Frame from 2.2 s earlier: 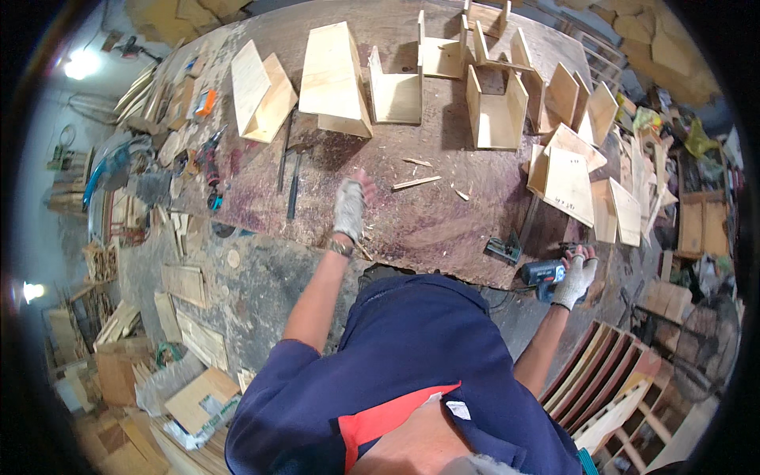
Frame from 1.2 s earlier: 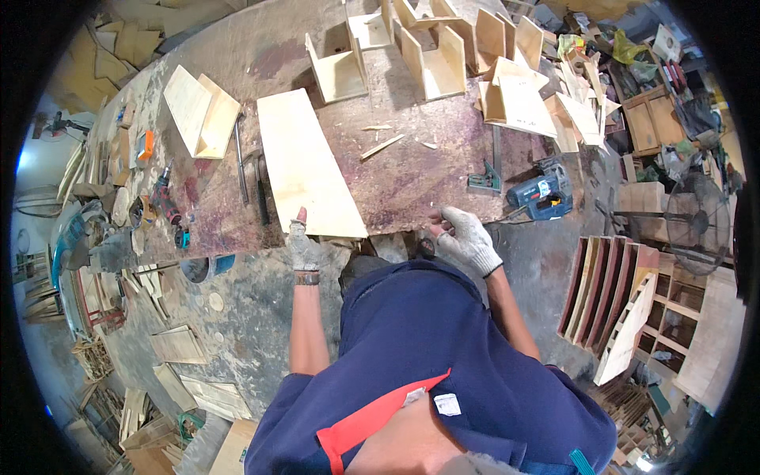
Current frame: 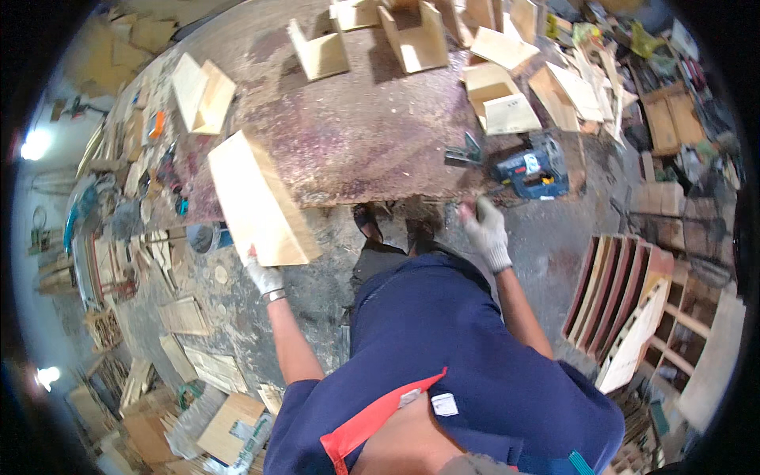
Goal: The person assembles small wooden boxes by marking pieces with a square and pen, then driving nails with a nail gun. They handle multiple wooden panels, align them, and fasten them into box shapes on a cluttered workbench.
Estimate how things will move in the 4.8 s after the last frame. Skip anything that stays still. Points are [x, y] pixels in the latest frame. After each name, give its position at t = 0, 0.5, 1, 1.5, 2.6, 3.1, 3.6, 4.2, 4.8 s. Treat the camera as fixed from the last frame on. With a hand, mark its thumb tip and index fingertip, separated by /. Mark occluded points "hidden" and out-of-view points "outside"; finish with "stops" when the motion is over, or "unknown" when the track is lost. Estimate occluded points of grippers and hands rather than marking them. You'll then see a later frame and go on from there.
long tapered plywood box: [259, 202] [305, 151] [336, 124] [333, 125] [358, 108] stops
combination square with green head: [464, 153] [464, 153] [461, 148] [431, 138] [298, 189] [305, 179] [291, 178] [297, 174] [293, 158]
left hand: [248, 245]/[252, 235] [290, 203]/[298, 195] [336, 175]/[345, 174] [325, 173]/[322, 166] [331, 193]/[326, 162] [308, 183]/[308, 183] [292, 182]/[292, 179] [292, 183]/[298, 187] [294, 170]/[294, 161]
right hand: [461, 207]/[464, 202] [467, 167]/[484, 160] [456, 148]/[489, 137] [448, 136]/[443, 141] [345, 198]/[356, 188] [277, 5]/outside [240, 95]/[166, 52] outside [328, 171]/[340, 173]

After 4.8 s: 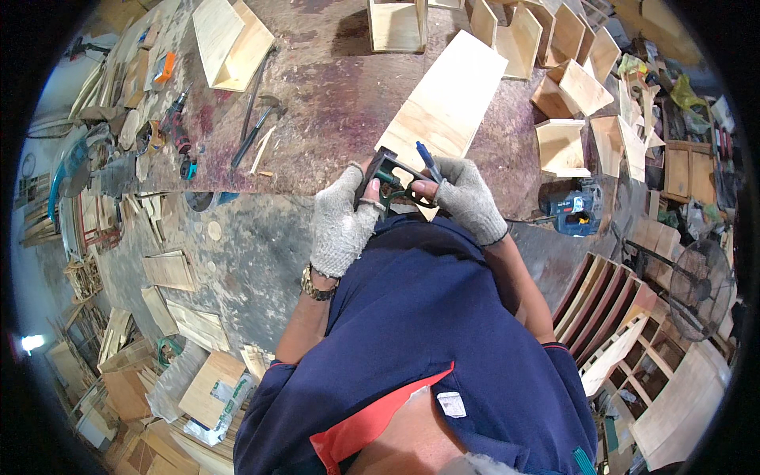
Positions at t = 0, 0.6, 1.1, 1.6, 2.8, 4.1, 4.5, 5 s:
blue pen: [429, 162] [425, 156] [428, 157] hidden [427, 153] [427, 152] [421, 162] [415, 168]
left hand: [376, 179]/[372, 165] [387, 184]/[384, 168] [389, 183]/[386, 166] [388, 184]/[385, 169] [386, 182]/[381, 170] [385, 181]/[381, 167] [387, 184]/[382, 176] [380, 188]/[376, 180]
right hand: [411, 186]/[416, 185] [401, 199]/[411, 196] [403, 202]/[416, 197] unknown

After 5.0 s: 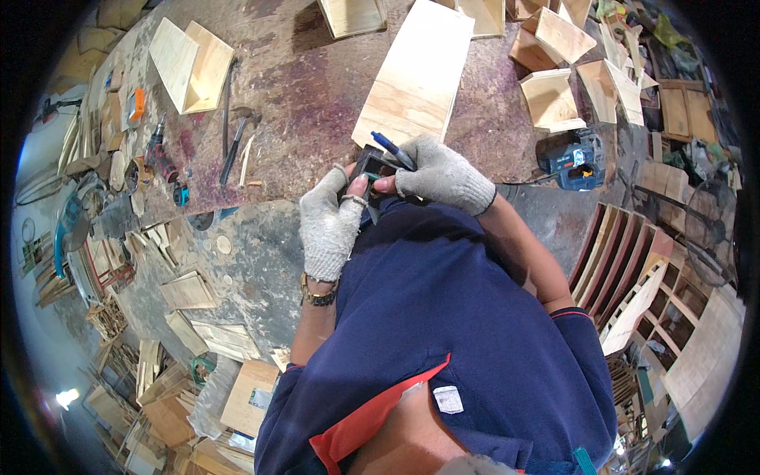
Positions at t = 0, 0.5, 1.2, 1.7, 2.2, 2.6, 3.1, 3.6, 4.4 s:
combination square with green head: [374, 172] [405, 203] [399, 190] [425, 202] [421, 194] [417, 196] [369, 171] [363, 166] [366, 165]
blue pen: [393, 151] [429, 127] [491, 100] [436, 138] [428, 139] [424, 129] [432, 127] [405, 114] [389, 125]
left hand: [362, 178]/[358, 171] [364, 182]/[365, 159] [365, 166]/[367, 167] [382, 177]/[385, 171] [382, 174]/[382, 164] [388, 182]/[376, 160] [350, 161]/[345, 156] [349, 149]/[351, 135] [347, 145]/[346, 139]
right hand: [376, 190]/[395, 188] [425, 148]/[414, 146] [478, 108]/[477, 105] [449, 120]/[441, 120] [439, 120]/[432, 121] [445, 99]/[431, 112] [435, 108]/[418, 99] [380, 120]/[374, 118] [368, 132]/[369, 126]

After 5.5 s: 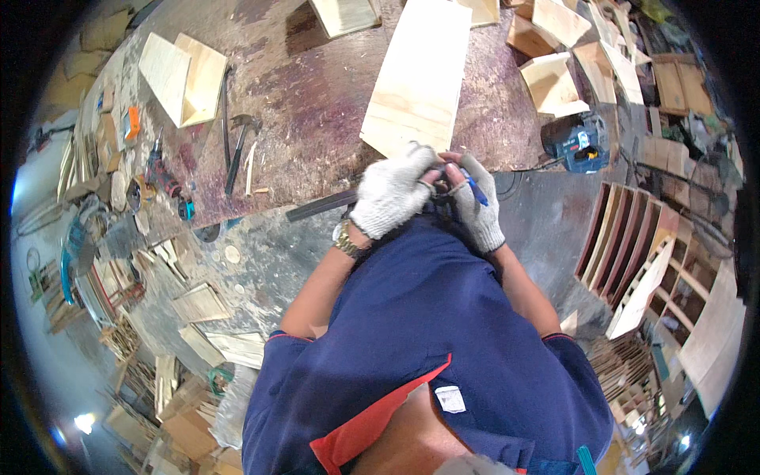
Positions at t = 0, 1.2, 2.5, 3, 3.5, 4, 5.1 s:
long tapered plywood box: [418, 81] [375, 122] [389, 133] stops
combination square with green head: [344, 199] [514, 169] [441, 157] [440, 155] [439, 155] [439, 155] [434, 159]
blue pen: [473, 188] [555, 205] [464, 198] [461, 196] [459, 194] [459, 195] [471, 199]
left hand: [434, 174]/[435, 162] [375, 142]/[398, 142] [442, 92]/[447, 57] [442, 91]/[447, 58] [441, 91]/[449, 57] [441, 91]/[449, 56] [435, 92]/[441, 59]
right hand: [450, 165]/[442, 161] [547, 172]/[533, 170] [457, 174]/[449, 166] [453, 174]/[447, 164] [453, 170]/[445, 164] [452, 170]/[444, 162] [466, 178]/[464, 169]

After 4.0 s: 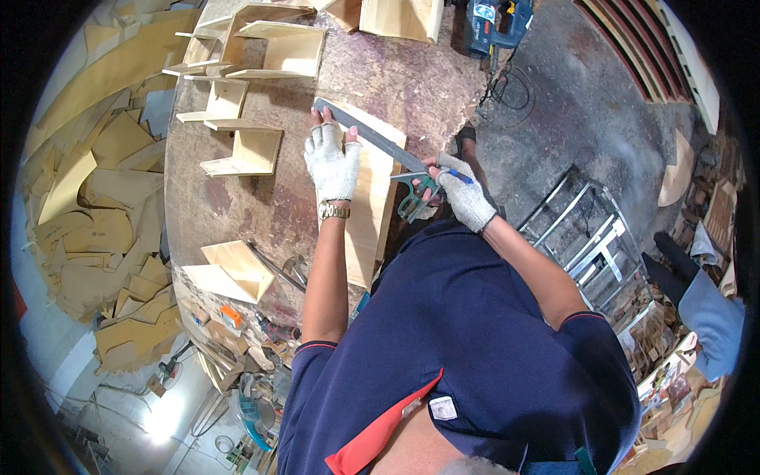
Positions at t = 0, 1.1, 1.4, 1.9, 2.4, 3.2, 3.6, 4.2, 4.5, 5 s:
blue pen: [456, 176] [465, 171] [454, 110] [370, 88] [367, 88] [375, 91] [409, 111] [428, 124] [392, 96] [319, 50]
left hand: [354, 131]/[325, 107] [353, 135]/[327, 113] [364, 132]/[328, 109] [369, 133]/[332, 111] stops
right hand: [429, 167]/[421, 165] [442, 162]/[438, 155] [431, 100]/[419, 93] [348, 96]/[347, 93] [345, 96]/[345, 94] [356, 101]/[356, 100] [391, 123]/[390, 123] [410, 138]/[418, 139] [385, 119]/[404, 113] [312, 77]/[324, 76]

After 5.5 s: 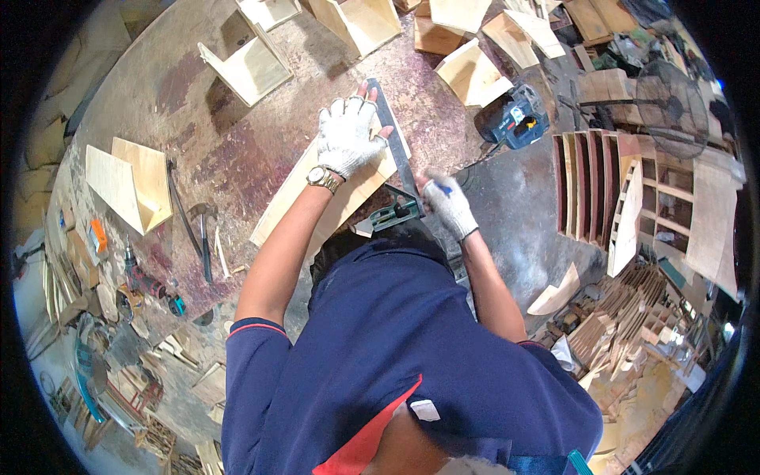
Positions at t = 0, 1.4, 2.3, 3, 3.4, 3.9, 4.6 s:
long tapered plywood box: [332, 180] [276, 133] [355, 143] stops
combination square with green head: [401, 184] [493, 151] [435, 156] [357, 224] [328, 242] [287, 209] [289, 191]
blue pen: [441, 186] [524, 174] [483, 161] [368, 184] [353, 221] [361, 167] [352, 172]
left hand: [386, 131]/[372, 89] [327, 96]/[309, 92] [309, 203]/[289, 201] [335, 225]/[334, 228] [324, 242]/[336, 227] [298, 219]/[290, 219] [305, 201]/[287, 207]
right hand: [417, 179]/[416, 185] [504, 146]/[497, 151] [446, 161]/[444, 160] [353, 208]/[345, 195] [342, 240]/[334, 223] [341, 169]/[331, 169] [327, 183]/[328, 180]

